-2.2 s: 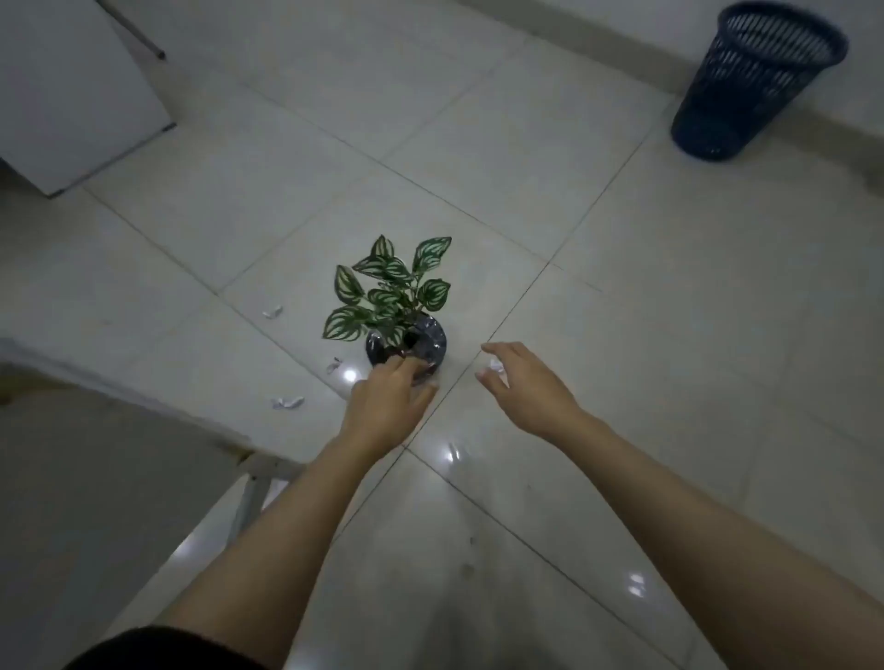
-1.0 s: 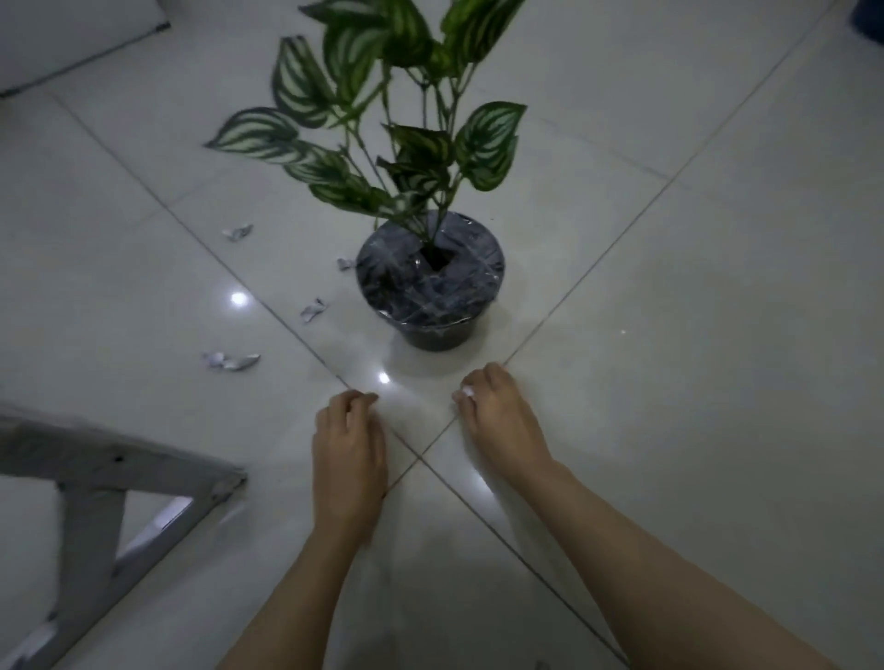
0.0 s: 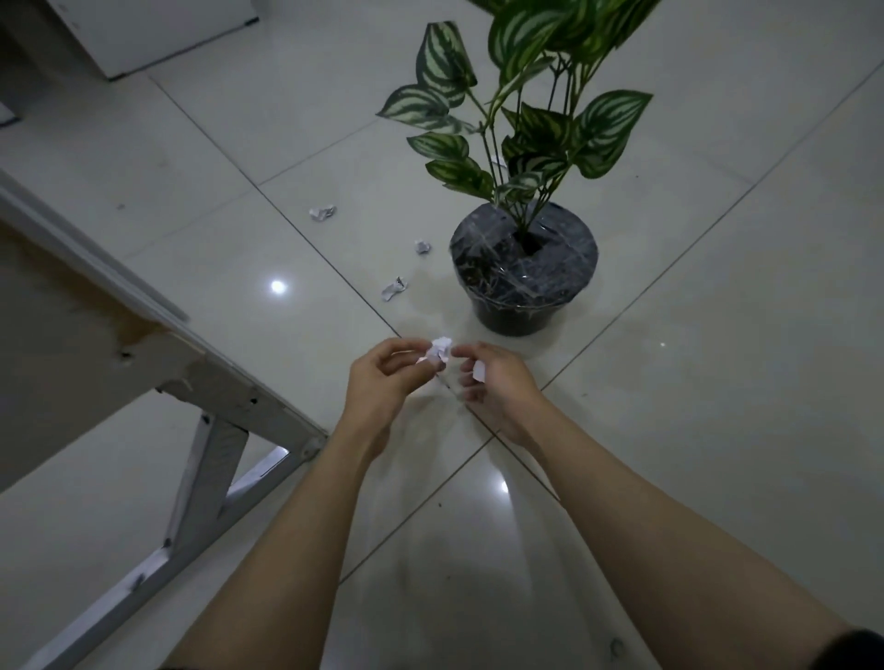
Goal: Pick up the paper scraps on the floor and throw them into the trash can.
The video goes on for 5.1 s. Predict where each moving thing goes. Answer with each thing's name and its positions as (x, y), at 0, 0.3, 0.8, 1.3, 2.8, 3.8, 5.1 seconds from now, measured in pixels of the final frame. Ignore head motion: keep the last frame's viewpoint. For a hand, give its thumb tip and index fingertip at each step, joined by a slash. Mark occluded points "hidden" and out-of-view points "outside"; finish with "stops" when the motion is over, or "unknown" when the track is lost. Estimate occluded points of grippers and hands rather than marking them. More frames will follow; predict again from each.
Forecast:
potted plant with striped leaves: (525, 193) (525, 193) (525, 193) (532, 179) (625, 174) stops
crumpled white paper wad: (478, 370) (464, 357) (396, 333) (445, 290) (343, 325) (395, 282) (383, 185)
long twisted paper scrap: (438, 351) (416, 361) (380, 339) hidden hidden hidden hidden
tiny round paper scrap: (423, 247) (423, 247) (423, 247) (423, 247) (423, 247) (412, 296) hidden
left hand: (440, 362)/(432, 344) (443, 350)/(450, 337) (411, 326)/(412, 317) (455, 281)/(447, 270) (347, 315)/(340, 307) (393, 267)/(383, 261) (324, 199)/(310, 188)
right hand: (469, 353)/(449, 356) (494, 302)/(433, 335) (454, 283)/(432, 325) (565, 275)/(566, 295) (403, 291)/(396, 289) (398, 273)/(383, 269) (386, 185)/(378, 174)

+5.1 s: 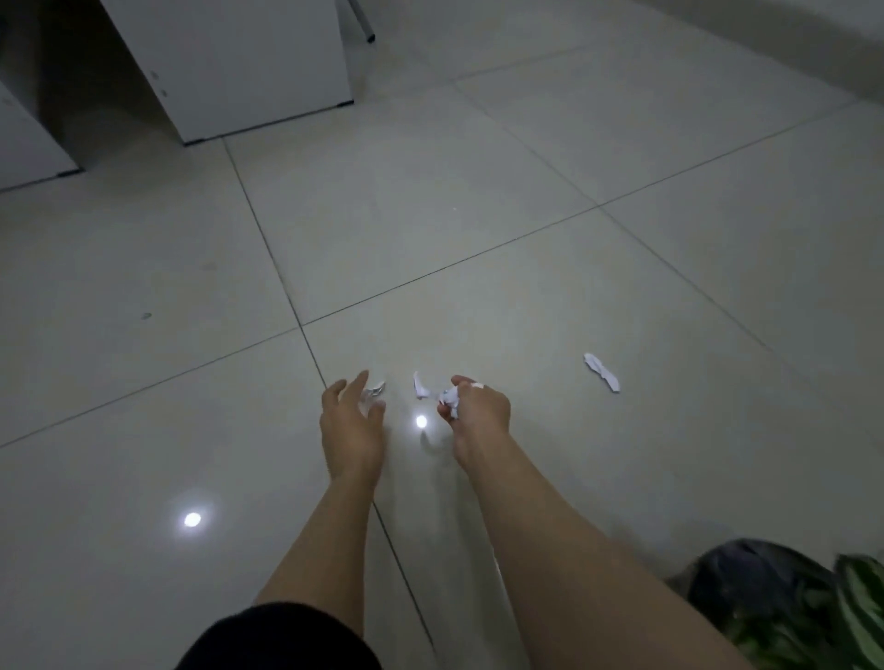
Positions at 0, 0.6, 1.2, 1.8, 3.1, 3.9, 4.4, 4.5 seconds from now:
crumpled white paper wad: (452, 399) (468, 429) (516, 443) (587, 426) (543, 491) hidden hidden hidden
small twisted paper scrap: (374, 390) (436, 431) hidden hidden hidden hidden hidden hidden
flat white paper strip: (602, 372) (602, 372) (602, 372) (602, 372) (508, 461) hidden hidden hidden
left hand: (375, 396)/(360, 371) (435, 409)/(437, 402) (497, 424)/(486, 412) (567, 382)/(573, 377) (512, 457)/(521, 460) unknown
right hand: (455, 397)/(448, 381) (471, 409)/(469, 414) (515, 423)/(514, 431) (598, 419)/(591, 415) (557, 471)/(552, 463) unknown

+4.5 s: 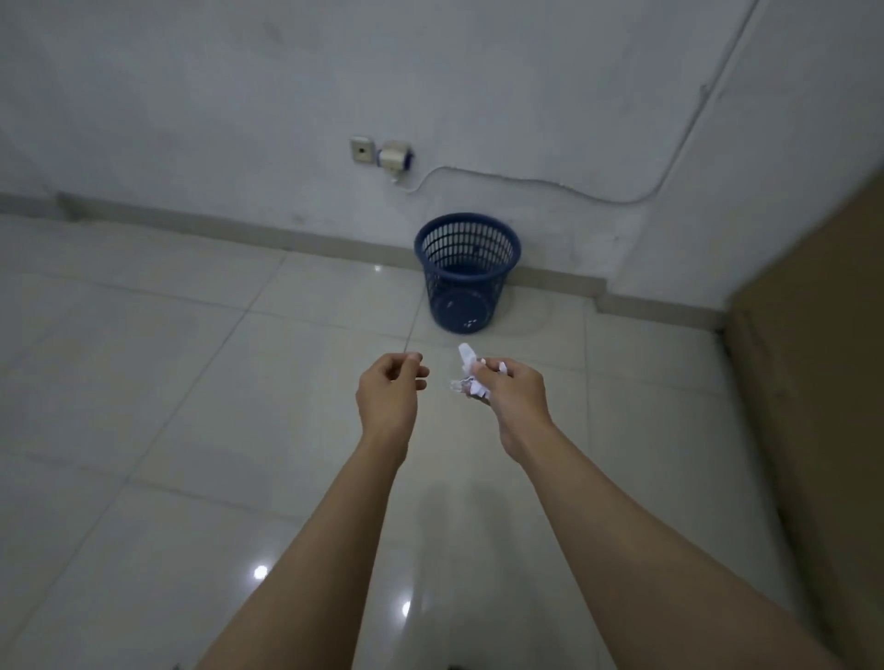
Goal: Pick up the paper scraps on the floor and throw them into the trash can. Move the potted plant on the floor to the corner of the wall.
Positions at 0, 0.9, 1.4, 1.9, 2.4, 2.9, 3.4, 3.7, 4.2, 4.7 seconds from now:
crumpled white paper wad: (475, 381) (495, 260) (481, 270) hidden hidden hidden hidden hidden hidden hidden
flat white paper strip: (468, 356) (490, 254) hidden hidden hidden hidden hidden hidden hidden hidden
left hand: (412, 358)/(424, 358) (473, 275)/(468, 281) (469, 274)/(467, 276) (404, 286)/(403, 287) (171, 591)/(181, 580) outside outside outside outside outside
right hand: (469, 366)/(466, 374) (495, 254)/(494, 258) (484, 262)/(482, 263) (438, 282)/(436, 281) (240, 550)/(241, 546) outside outside outside outside (265, 658)/(249, 656)

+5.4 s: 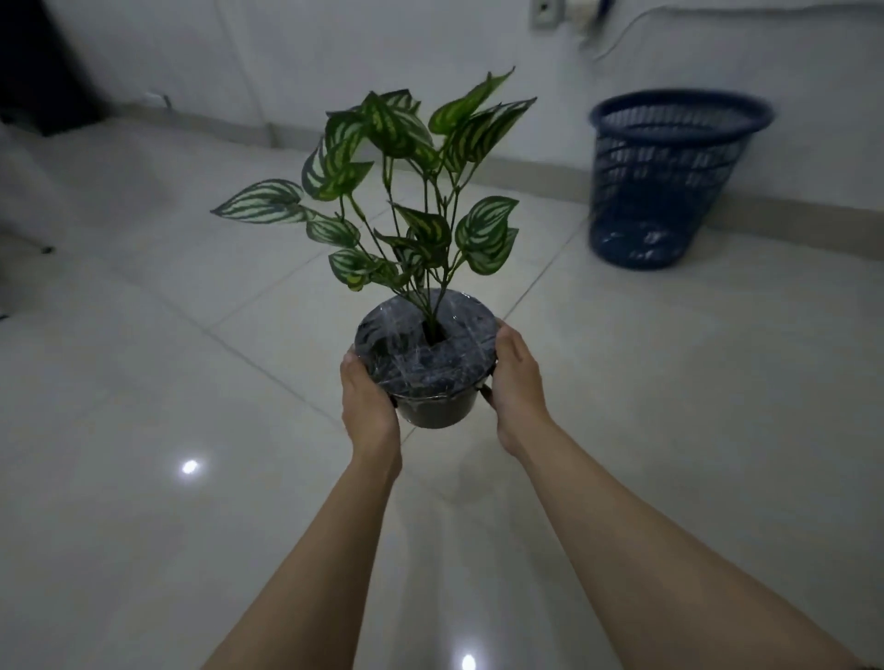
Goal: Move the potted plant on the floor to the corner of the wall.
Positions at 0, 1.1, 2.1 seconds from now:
potted plant with striped leaves: (425, 276) outside outside
left hand: (347, 353)/(377, 345) outside outside
right hand: (501, 331)/(483, 318) outside outside

